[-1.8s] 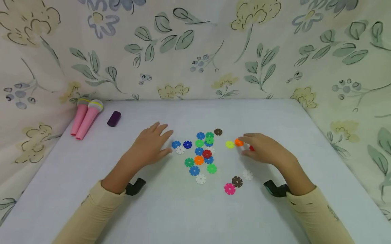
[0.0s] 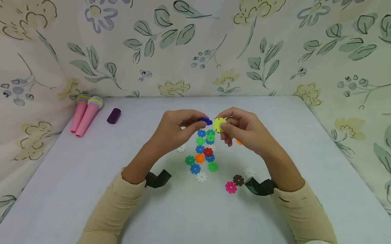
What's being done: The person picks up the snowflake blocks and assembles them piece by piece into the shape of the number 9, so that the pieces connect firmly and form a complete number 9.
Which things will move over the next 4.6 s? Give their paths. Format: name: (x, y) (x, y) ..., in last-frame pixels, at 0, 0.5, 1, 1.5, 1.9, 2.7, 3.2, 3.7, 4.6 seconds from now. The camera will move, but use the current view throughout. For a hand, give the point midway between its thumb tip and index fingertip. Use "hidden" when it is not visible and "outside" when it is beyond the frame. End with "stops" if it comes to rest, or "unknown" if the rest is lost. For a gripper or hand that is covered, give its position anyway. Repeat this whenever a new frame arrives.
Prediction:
dark blue snowflake block: (207, 121) (210, 126) (212, 132) hidden hidden hidden hidden (200, 128) (189, 130)
yellow snowflake block: (219, 125) (219, 129) (219, 133) (214, 134) (208, 131) (207, 126) (210, 126) (212, 128) (196, 130)
orange snowflake block: (239, 143) (239, 143) (239, 143) (239, 143) (239, 143) (222, 128) (220, 129) (220, 129) (203, 126)
left hand: (206, 124) (209, 129) (211, 134) (212, 133) (206, 131) (205, 125) (208, 126) (212, 131) (208, 129)
right hand: (219, 124) (218, 128) (220, 130) (214, 129) (237, 138) (219, 126) (219, 127) (218, 128) (219, 163)

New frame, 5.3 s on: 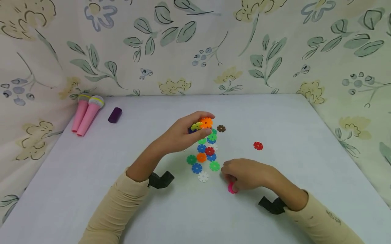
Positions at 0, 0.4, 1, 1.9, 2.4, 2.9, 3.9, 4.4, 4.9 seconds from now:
dark blue snowflake block: (191, 130) hidden hidden hidden (193, 145) (192, 144) hidden hidden hidden
yellow snowflake block: (196, 126) (195, 126) (196, 127) (185, 121) (193, 135) (192, 135) (187, 124) (190, 127) hidden
orange snowflake block: (206, 123) (206, 124) (206, 126) (193, 120) (199, 128) (198, 129) (199, 128) hidden hidden
pink snowflake block: (232, 188) (226, 122) (215, 122) (205, 120) (205, 121) (205, 121) (207, 122) (208, 126) (204, 130)
green snowflake block: (212, 137) (212, 137) (212, 137) (212, 137) (215, 138) (220, 138) (216, 126) (215, 129) (211, 136)
left hand: (212, 124) (212, 125) (211, 128) (205, 121) (203, 120) (203, 120) (205, 122) (206, 127) (208, 132)
right hand: (230, 188) (222, 130) (213, 123) (211, 128) (214, 145) (220, 141) (214, 125) (215, 129) unknown

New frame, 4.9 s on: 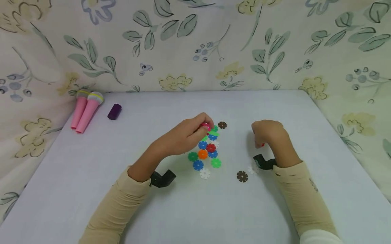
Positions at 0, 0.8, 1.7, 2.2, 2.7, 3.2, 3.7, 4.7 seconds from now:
dark blue snowflake block: hidden (188, 143) hidden hidden (186, 143) (207, 145) (208, 138) (205, 136)
orange snowflake block: hidden (190, 122) (196, 127) (192, 128) (195, 132) (198, 136) (199, 130) hidden
pink snowflake block: (206, 127) (198, 117) (203, 123) (199, 122) (191, 123) (199, 131) (197, 129) (194, 125)
green snowflake block: (213, 133) (208, 115) (214, 123) (209, 123) (200, 120) hidden hidden hidden
red snowflake block: hidden (237, 118) (223, 122) (218, 120) (210, 121) (210, 119) (208, 118) (214, 123)
brown snowflake block: (222, 125) (222, 125) (222, 125) (222, 125) (222, 125) (231, 129) (223, 120) (221, 124)
left hand: (210, 129) (210, 118) (215, 124) (211, 124) (208, 121) (207, 119) (205, 116) (211, 124)

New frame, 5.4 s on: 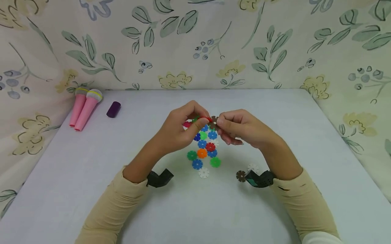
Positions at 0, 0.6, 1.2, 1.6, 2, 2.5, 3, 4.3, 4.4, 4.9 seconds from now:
dark blue snowflake block: (197, 137) (195, 141) (196, 140) (196, 139) (197, 141) (199, 141) hidden (210, 138) stops
pink snowflake block: (187, 124) (185, 122) (185, 122) (185, 124) (186, 126) (188, 127) hidden (195, 133) hidden hidden
red snowflake block: (209, 120) (197, 117) (195, 115) (197, 116) (202, 119) (202, 119) (200, 120) (189, 122) stops
brown snowflake block: (214, 123) (209, 120) (207, 118) (209, 116) (213, 121) (212, 121) (210, 123) (198, 117) (197, 116) hidden
green snowflake block: (215, 162) (215, 162) (214, 163) (221, 124) (224, 122) (220, 121) (220, 122) (209, 113) (211, 116) (212, 120)
red snowflake block: (210, 147) (210, 147) (210, 147) (210, 147) (210, 147) (210, 147) (210, 147) (220, 119) (220, 120) (221, 123)
right hand: (221, 128) (214, 152) (217, 163) (223, 131) (227, 128) (222, 127) (213, 133) (219, 119) stops

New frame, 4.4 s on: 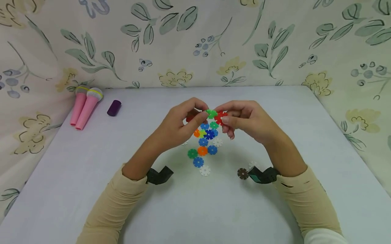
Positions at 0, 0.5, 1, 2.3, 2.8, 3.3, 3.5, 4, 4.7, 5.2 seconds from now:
dark blue snowflake block: (209, 134) (212, 136) (213, 147) (208, 141) (208, 149) (207, 151) (208, 151) (208, 152) (207, 139) (212, 139)
yellow snowflake block: (202, 134) (204, 134) (205, 146) (201, 141) (200, 148) (200, 150) (202, 151) (201, 152) (200, 140) (204, 141)
orange snowflake block: (197, 133) (199, 134) (199, 144) (195, 141) (195, 146) (196, 152) (197, 152) (196, 153) (193, 138) (198, 139)
brown snowflake block: (198, 115) hidden hidden (192, 122) (196, 126) hidden hidden hidden hidden hidden
green snowflake block: (211, 114) (213, 118) (206, 117) (200, 119) (204, 121) (208, 128) (208, 130) (203, 134) hidden hidden
red snowflake block: (221, 118) (221, 121) (217, 120) (211, 120) (214, 123) (218, 130) (217, 132) (214, 134) (194, 118) (191, 113)
brown snowflake block: (243, 174) (243, 174) (243, 174) (232, 142) (226, 127) (227, 132) (226, 132) (223, 132) (206, 117) (205, 115)
white snowflake block: (253, 165) (253, 165) (253, 165) (253, 165) (253, 165) (253, 165) (253, 165) (253, 165) (253, 165) (243, 155)
left hand: (207, 114) (210, 118) (213, 116) (211, 124) (215, 127) (219, 136) (221, 137) (218, 139) (207, 120) (204, 116)
right hand: (220, 117) (221, 119) (219, 113) (233, 149) (227, 133) (228, 139) (227, 138) (223, 139) (252, 170) (245, 159)

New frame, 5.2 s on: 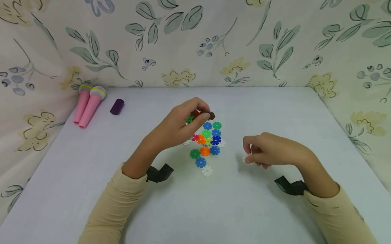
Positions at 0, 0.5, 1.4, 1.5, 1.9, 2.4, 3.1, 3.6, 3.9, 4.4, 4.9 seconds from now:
dark blue snowflake block: (216, 140) (224, 143) (214, 141) (213, 138) (208, 138) (209, 135) (209, 142) (209, 143) (217, 135) (209, 135) (204, 133)
yellow snowflake block: (208, 142) (216, 144) (206, 142) (205, 140) (201, 139) (202, 137) (201, 144) (202, 145) (210, 138) (203, 137) (197, 133)
orange snowflake block: (202, 140) (208, 142) (198, 140) (197, 138) (193, 137) (194, 136) (193, 142) (194, 143) (203, 138) (195, 137) (190, 133)
pink snowflake block: (195, 138) (202, 140) (192, 139) (191, 136) (187, 136) (187, 135) (187, 141) (187, 141) (197, 138) (189, 136) hidden
green snowflake block: (189, 120) (196, 137) (186, 134) (185, 134) (183, 136) (181, 136) (181, 139) (183, 141) (183, 139) (183, 136) hidden
red snowflake block: (195, 114) (194, 114) (191, 114) (189, 114) (184, 116) (183, 116) (184, 117) (186, 119) (184, 118) (179, 118) hidden
brown snowflake block: (210, 116) (212, 117) (206, 115) (201, 111) (192, 109) (191, 109) (192, 110) (193, 112) (196, 113) (184, 112) (181, 114)
white snowflake block: (248, 157) (229, 126) (215, 119) (210, 115) (204, 112) (202, 113) (203, 110) (204, 114) (204, 114) (196, 112) (189, 112)
orange snowflake block: (205, 151) (205, 151) (205, 151) (205, 151) (205, 151) (207, 145) (215, 110) (215, 114) (214, 115) (208, 113) (199, 115)
left hand: (208, 116) (209, 117) (203, 117) (198, 113) (201, 114) (201, 116) (203, 113) (206, 115) (207, 116) (200, 115) (197, 118)
right hand: (248, 160) (230, 123) (218, 114) (217, 115) (210, 147) (208, 145) (213, 110) (212, 114) (211, 114) (213, 118) (208, 138)

